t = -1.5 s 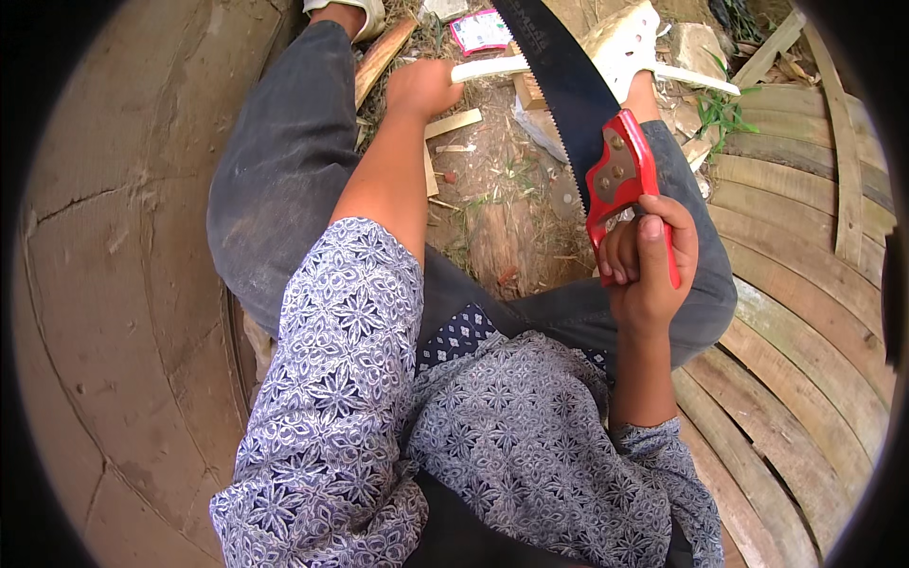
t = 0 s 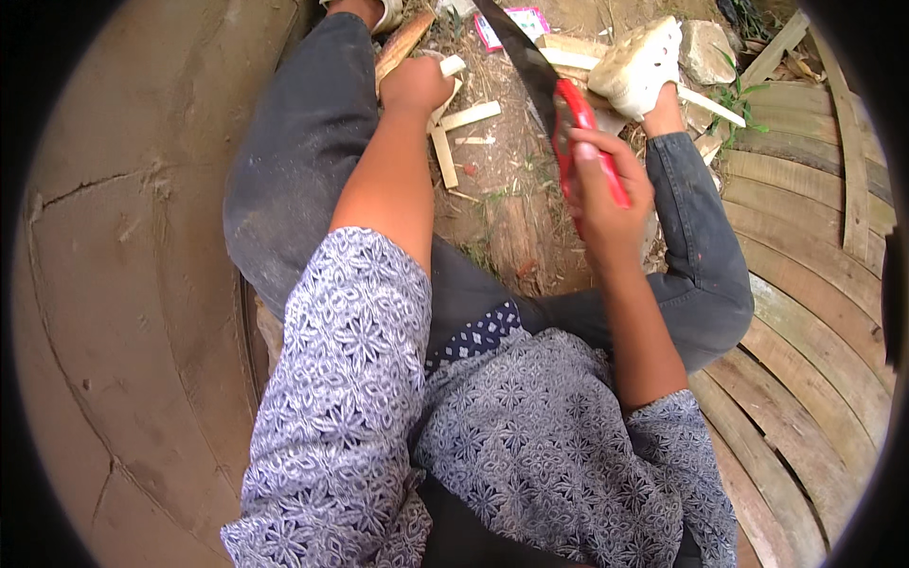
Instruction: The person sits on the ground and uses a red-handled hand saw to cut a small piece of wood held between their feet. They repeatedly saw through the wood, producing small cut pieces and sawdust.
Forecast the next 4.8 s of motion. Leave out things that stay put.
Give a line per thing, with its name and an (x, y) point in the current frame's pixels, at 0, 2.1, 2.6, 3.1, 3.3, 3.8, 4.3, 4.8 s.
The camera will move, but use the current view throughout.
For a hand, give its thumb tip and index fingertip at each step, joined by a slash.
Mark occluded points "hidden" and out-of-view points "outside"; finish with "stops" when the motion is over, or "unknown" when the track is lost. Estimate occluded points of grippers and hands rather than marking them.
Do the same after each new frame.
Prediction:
red-handled hand saw: (557, 102) (600, 160) (646, 161) (664, 169) (652, 164) (638, 158) (622, 153) (610, 157)
long pale wood strip: (639, 80) (639, 80) (639, 80) (611, 61) (649, 75) (679, 87) stops
short pale wood piece: (446, 68) (439, 71) (442, 49) (501, 39) (506, 41) (520, 44) (515, 42) hidden
short pale wood piece: (445, 101) (461, 91) (464, 152) stops
left hand: (447, 80)/(431, 77) (459, 80)/(441, 50) (460, 49)/(442, 15) (546, 57)/(549, 31) (567, 63)/(569, 41) (583, 35)/(576, 32) (573, 38)/(574, 48) (531, 29)/(542, 28)
right hand: (580, 152)/(570, 142) (628, 241)/(618, 225) (667, 240)/(660, 224) (693, 269)/(688, 251) (696, 281)/(691, 263) unknown

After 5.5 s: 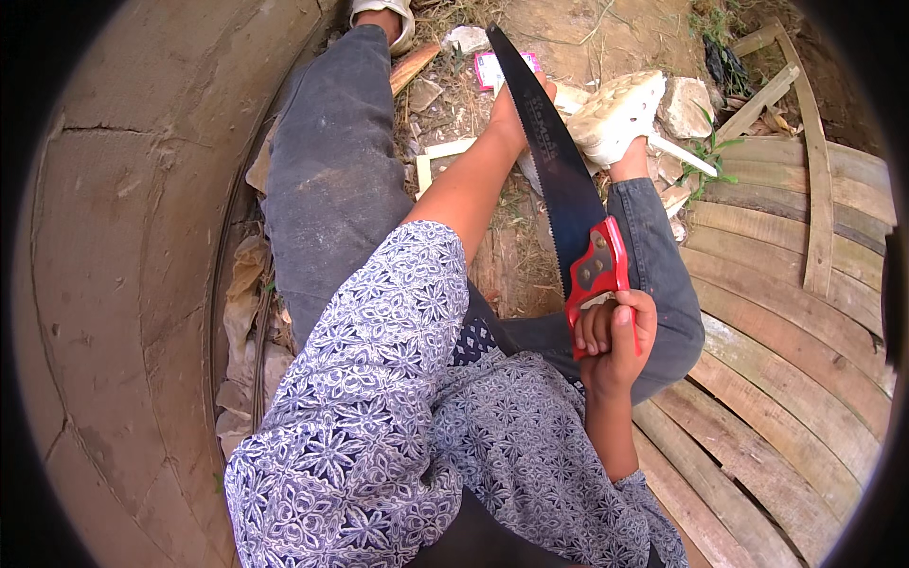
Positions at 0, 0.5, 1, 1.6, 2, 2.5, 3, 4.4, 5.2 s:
red-handled hand saw: (568, 196) (567, 213) (647, 218) (580, 202) (566, 171) (568, 162) (580, 217) (578, 227) (558, 200)
long pale wood strip: (604, 114) (659, 142) (620, 132) (619, 123) (629, 122) (633, 120) (576, 109) (593, 111) (583, 106)
short pale wood piece: hidden hidden (547, 96) (504, 84) (499, 86) (495, 88) stops
left hand: (545, 104)/(536, 93) (551, 108)/(545, 97) (539, 111)/(536, 97) (488, 96)/(469, 84) (484, 96)/(465, 85) (487, 100)/(464, 83) (467, 94)/(462, 80) (469, 99)/(468, 90) (467, 101)/(465, 90)
right hand: (624, 308)/(615, 294) (609, 322)/(604, 305) (668, 358)/(666, 340) (588, 280)/(584, 266) (573, 230)/(566, 218) (583, 212)/(569, 199) (599, 298)/(587, 289) (610, 311)/(595, 302) (578, 276)/(567, 270)

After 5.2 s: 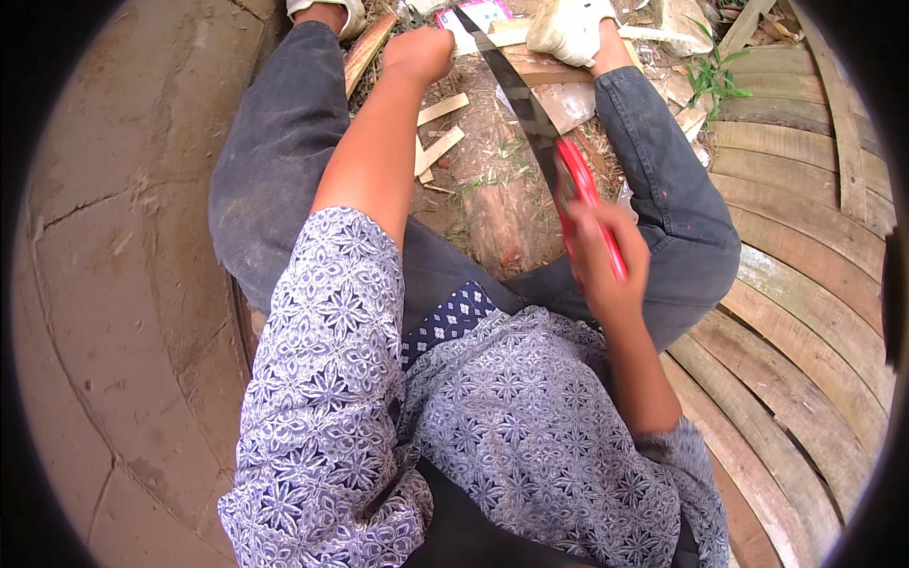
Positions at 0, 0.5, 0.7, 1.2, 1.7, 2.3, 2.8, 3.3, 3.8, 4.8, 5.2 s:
red-handled hand saw: (547, 142) (523, 70) (516, 76) (530, 80) (522, 90) (525, 83) (524, 78) (536, 97) (555, 155) (521, 83) (570, 173)
long pale wood strip: (547, 34) (556, 33) (555, 32) (585, 49) (571, 48) (558, 48) (570, 45) (573, 54) (565, 54) (567, 48) (561, 46)
short pale wood piece: (464, 43) (471, 46) (471, 43) (488, 51) (474, 57) (447, 120) stops
left hand: (443, 60)/(438, 50) (447, 61)/(446, 51) (443, 60)/(448, 54) (478, 69)/(459, 59) (474, 80)/(450, 62) (465, 81)/(443, 61) (475, 67)/(459, 80) (472, 77)/(458, 69) (471, 76)/(456, 72) (455, 74)/(445, 63) (456, 74)/(442, 67)
right hand: (584, 222)/(573, 218) (564, 87)/(547, 87) (546, 122)/(534, 118) (557, 131)/(546, 124) (546, 141)/(538, 131) (536, 132)/(539, 133) (544, 130)/(543, 129) (566, 135)/(554, 131) (585, 229)/(575, 221) (539, 131)/(527, 125) (608, 267)/(598, 258)

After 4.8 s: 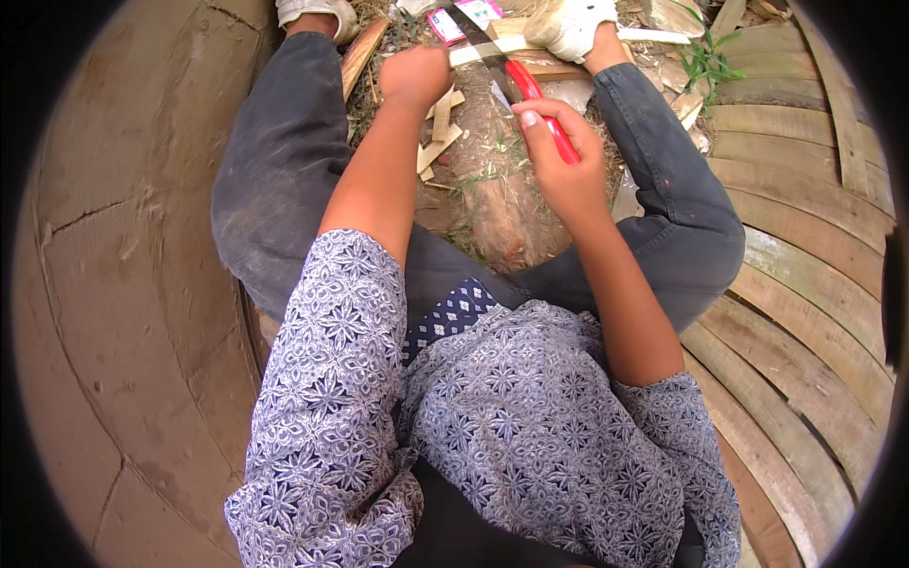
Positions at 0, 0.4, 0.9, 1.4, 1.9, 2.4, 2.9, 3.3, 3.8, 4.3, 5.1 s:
red-handled hand saw: (506, 74) (561, 158) (516, 82) (500, 64) (498, 73) (511, 82) (547, 145) (518, 82) (509, 79) (561, 154) (558, 132)
left hand: (446, 72)/(436, 63) (447, 72)/(433, 67) (446, 70)/(434, 61) (446, 68)/(434, 60) (454, 67)/(444, 64) (461, 78)/(453, 74) (461, 79)/(451, 75) (454, 76)/(444, 73) stops
right hand: (527, 119)/(515, 114) (606, 249)/(595, 241) (541, 126)/(533, 120) (513, 94)/(502, 90) (516, 113)/(507, 107) (535, 112)/(525, 110) (581, 220)/(574, 211) (554, 115)/(542, 115) (537, 128)/(525, 123) (604, 243)/(595, 233) (602, 205)/(593, 197)

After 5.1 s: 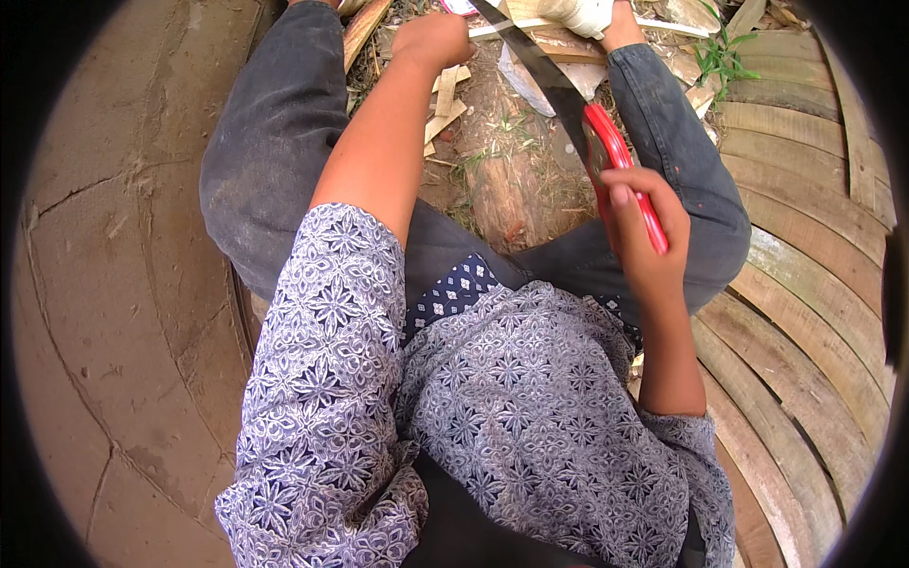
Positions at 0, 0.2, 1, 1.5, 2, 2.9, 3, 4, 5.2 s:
red-handled hand saw: (574, 114) (603, 149) (538, 59) (540, 63) (534, 43) (528, 68) (525, 68) (567, 111) (550, 69)
left hand: (465, 51)/(452, 44) (463, 51)/(451, 44) (456, 39)/(445, 34) (462, 41)/(449, 33) (452, 41)/(444, 30) (460, 39)/(451, 30) (459, 38)/(449, 30) stops
right hand: (616, 192)/(606, 183) (646, 243)/(634, 233) (566, 102)/(553, 95) (570, 127)/(559, 119) (565, 49)/(548, 46) (553, 126)/(543, 117) (552, 126)/(542, 116) (604, 205)/(593, 194) (584, 140)/(573, 125)

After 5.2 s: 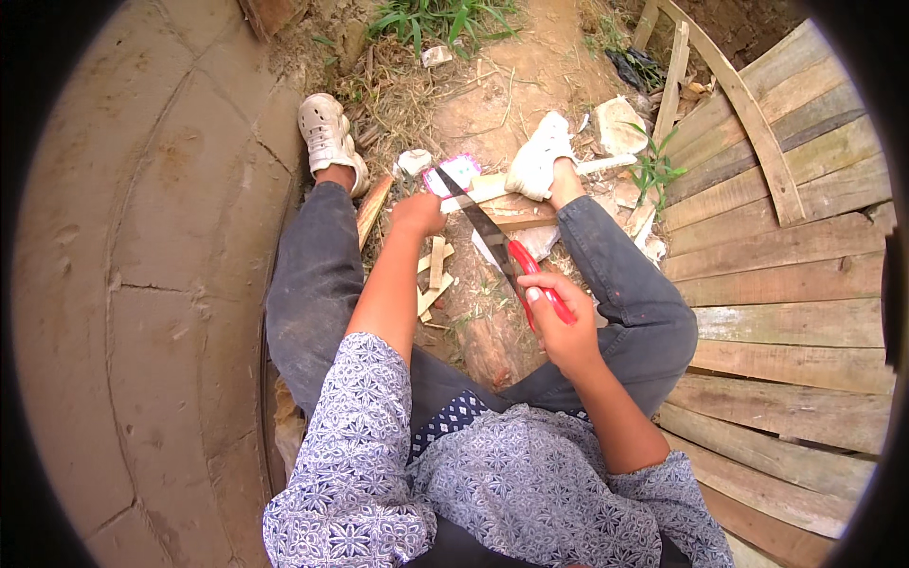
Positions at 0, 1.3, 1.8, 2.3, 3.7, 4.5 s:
red-handled hand saw: (501, 248) (497, 245) (505, 253) (496, 223) (518, 222) (492, 246)
right hand: (530, 295)/(521, 286) (528, 302)/(523, 281) (539, 310)/(542, 275) (524, 262)/(524, 233) (567, 275)/(565, 246) (516, 291)/(520, 258)

